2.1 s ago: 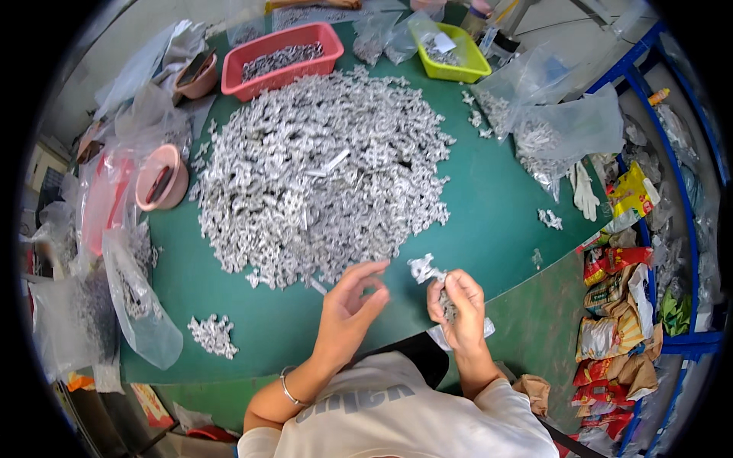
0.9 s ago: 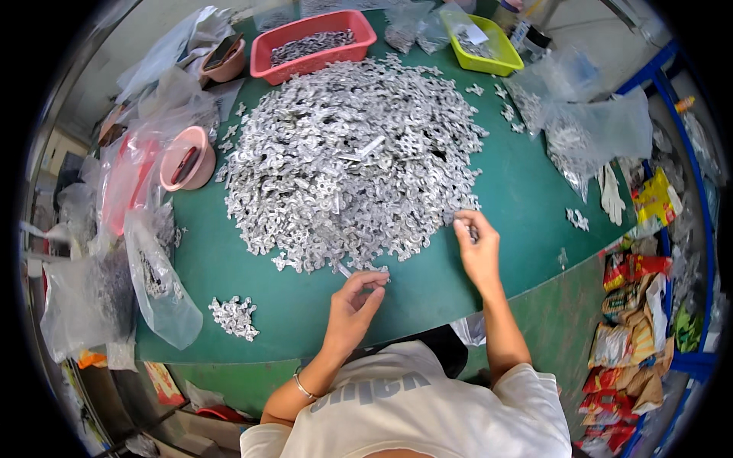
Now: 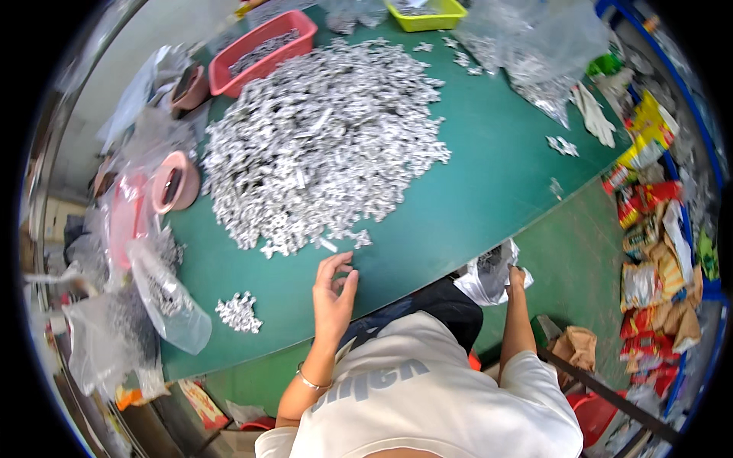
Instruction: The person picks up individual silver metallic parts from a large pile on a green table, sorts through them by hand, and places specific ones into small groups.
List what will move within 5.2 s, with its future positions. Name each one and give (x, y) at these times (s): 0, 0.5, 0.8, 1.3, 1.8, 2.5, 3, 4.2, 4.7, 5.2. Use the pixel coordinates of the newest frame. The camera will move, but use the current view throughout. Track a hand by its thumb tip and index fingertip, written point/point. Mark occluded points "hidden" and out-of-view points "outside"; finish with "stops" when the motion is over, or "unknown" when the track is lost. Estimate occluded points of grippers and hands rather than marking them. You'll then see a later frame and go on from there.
silver metal part: (360, 238) (360, 238) (362, 255) (360, 276) (371, 293) (385, 304) (383, 304) (378, 301) stops
left hand: (355, 275)/(352, 257) (349, 276)/(339, 256) (349, 279)/(333, 255) (347, 295)/(341, 278) (366, 323)/(354, 304) (382, 341)/(372, 322) (381, 340)/(372, 325) (360, 323)/(364, 307) (354, 312)/(368, 308) (359, 315)/(371, 308)
right hand: (509, 262)/(512, 263) (379, 254)/(379, 238) (383, 249)/(382, 248) (382, 264)/(379, 268) (391, 271)/(388, 279) (401, 279)/(400, 292) (401, 282)/(399, 294) (398, 282)/(400, 279) (399, 286)/(398, 281) (401, 291)/(392, 284)

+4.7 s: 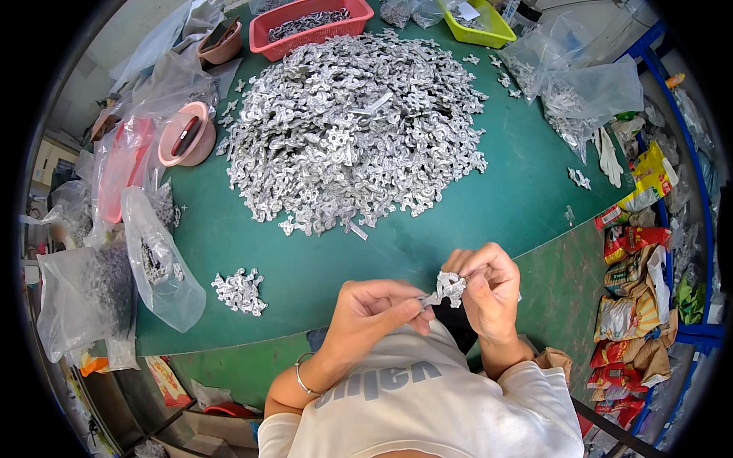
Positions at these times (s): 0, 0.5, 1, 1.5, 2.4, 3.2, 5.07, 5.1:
silver metal part: (448, 289) (450, 293) (520, 135) hidden hidden hidden hidden hidden
silver metal part: hidden hidden hidden hidden hidden (452, 172) (291, 273) (277, 278)
left hand: (414, 302)/(424, 300) (416, 306)/(428, 300) (397, 274)/(400, 255) (366, 264)/(366, 249) (333, 275)/(336, 265) (389, 251)/(383, 223) (281, 284)/(285, 288) (272, 288)/(273, 291)
right hand: (471, 279)/(464, 275) (475, 284)/(459, 277) (530, 136)/(520, 137) (496, 97)/(494, 91) (506, 82)/(506, 77) (445, 175)/(447, 168) (446, 190)/(442, 180) (444, 182)/(441, 171)

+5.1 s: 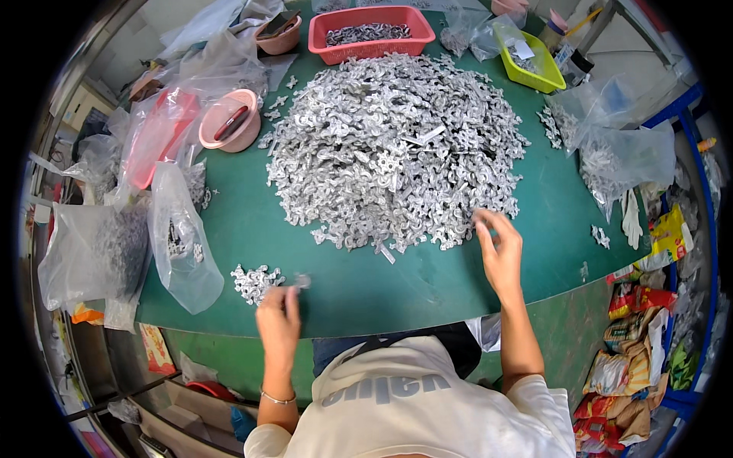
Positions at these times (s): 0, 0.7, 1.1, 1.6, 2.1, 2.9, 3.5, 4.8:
silver metal part: hidden (439, 268) (447, 286) (456, 290) (465, 294) (469, 298) (469, 300) (499, 231)
left hand: (293, 290)/(294, 293) (408, 275)/(406, 241) (420, 294)/(422, 272) (430, 305)/(429, 281) (434, 306)/(438, 301) (437, 311)/(442, 313) (442, 317)/(449, 297) (437, 299)/(435, 267)
right hand: (478, 223)/(477, 212) (453, 269)/(449, 259) (460, 299)/(461, 268) (466, 299)/(467, 271) (484, 289)/(474, 295) (494, 280)/(480, 298) (485, 294)/(484, 286) (517, 227)/(511, 221)

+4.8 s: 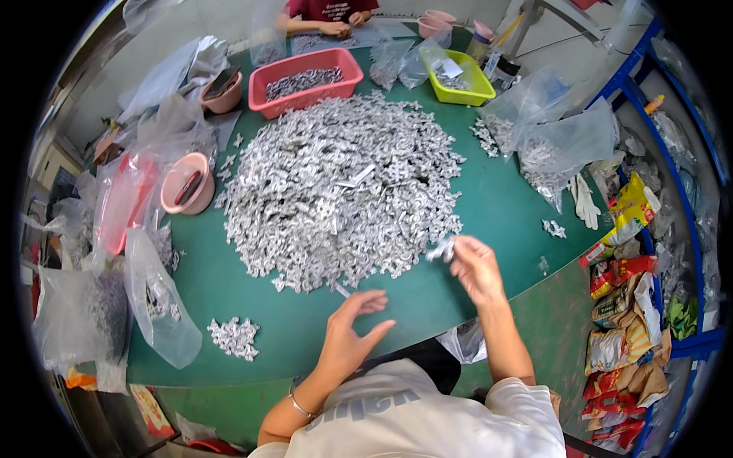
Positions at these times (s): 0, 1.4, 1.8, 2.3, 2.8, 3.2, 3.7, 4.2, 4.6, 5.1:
silver metal part: hidden (397, 283) (397, 300) (403, 315) (377, 307) (250, 325) hidden hidden hidden hidden
silver metal part: hidden hidden hidden hidden hidden hidden (381, 285) (378, 313) (382, 321) (367, 315)
left hand: (391, 324)/(382, 295) (383, 308)/(377, 288) (380, 325)/(378, 308) (378, 333)/(377, 321) (350, 316)/(356, 309) (250, 341)/(247, 335) (347, 313)/(341, 293) (355, 329)/(355, 314) (364, 337)/(364, 326) (338, 327)/(344, 325)
right hand: (459, 242)/(452, 238) (412, 281)/(410, 277) (414, 300)/(405, 281) (421, 298)/(413, 300) (401, 295)/(396, 299) (418, 197)/(422, 189) (396, 276)/(395, 276) (393, 302)/(394, 302) (395, 304)/(398, 309) (401, 287)/(399, 298)

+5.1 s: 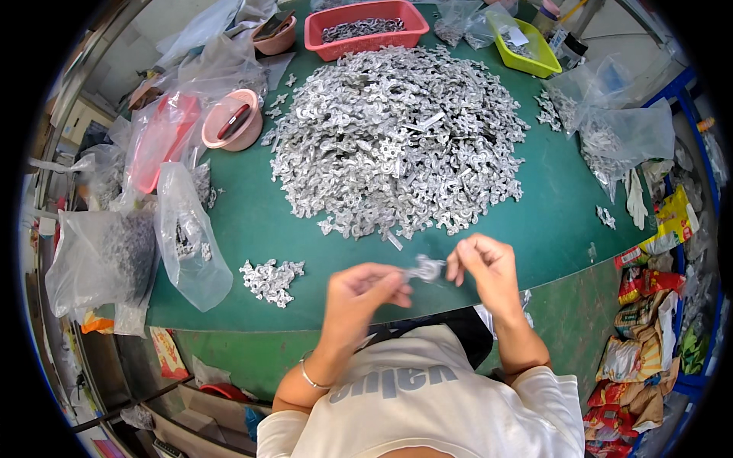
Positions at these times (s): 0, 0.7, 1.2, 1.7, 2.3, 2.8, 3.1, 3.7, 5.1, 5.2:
silver metal part: (424, 269) (296, 272) hidden hidden hidden hidden hidden hidden hidden hidden
silver metal part: hidden (474, 205) (429, 261) (436, 273) (436, 287) (446, 292) (472, 297) (484, 306) (494, 311) (494, 310)
left hand: (390, 279)/(396, 277) (303, 281)/(296, 266) (417, 278)/(413, 253) (414, 281)/(418, 284) (416, 290)/(426, 274) (425, 292)/(438, 277) (453, 290)/(469, 282) (465, 299)/(482, 290) (470, 348)/(479, 285) (470, 344)/(478, 284)
right hand: (464, 244)/(459, 255) (473, 204)/(478, 199) (456, 250)/(453, 248) (457, 265)/(459, 262) (447, 311)/(463, 295) (449, 320)/(468, 304) (460, 328)/(489, 314) (456, 336)/(488, 332) (514, 289)/(501, 287) (514, 288)/(502, 286)

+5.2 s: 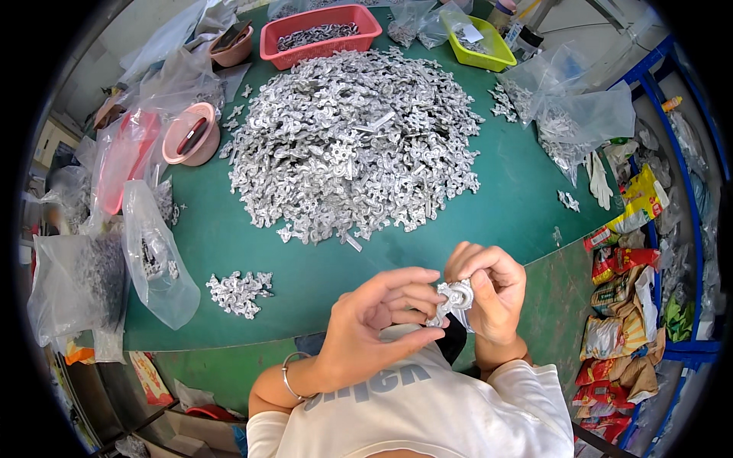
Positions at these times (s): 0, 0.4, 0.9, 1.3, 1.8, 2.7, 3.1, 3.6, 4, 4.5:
silver metal part: (454, 298) (446, 286) (440, 281) (462, 224) (468, 197) hidden hidden hidden hidden hidden
thin silver metal piece: hidden hidden hidden hidden (452, 185) (647, 110) hidden hidden hidden hidden
silver metal part: hidden hidden hidden hidden hidden hidden hidden (462, 180) (449, 219) (423, 255)
left hand: (434, 335)/(433, 273) (410, 297)/(430, 283) (411, 292)/(428, 280) (398, 281)/(398, 261) (397, 278)/(400, 263) (393, 275)/(394, 261) (394, 274)/(395, 261) (393, 281)/(395, 268) (412, 271)/(406, 243) (407, 269)/(406, 246)
right hand: (472, 274)/(459, 274) (466, 268)/(465, 275) (461, 269)/(450, 263) (464, 210)/(457, 203) (450, 187)/(451, 187) (661, 122)/(662, 122) (639, 116)/(639, 115) (462, 185)/(463, 176) (458, 209)/(455, 207) (440, 247)/(440, 244)

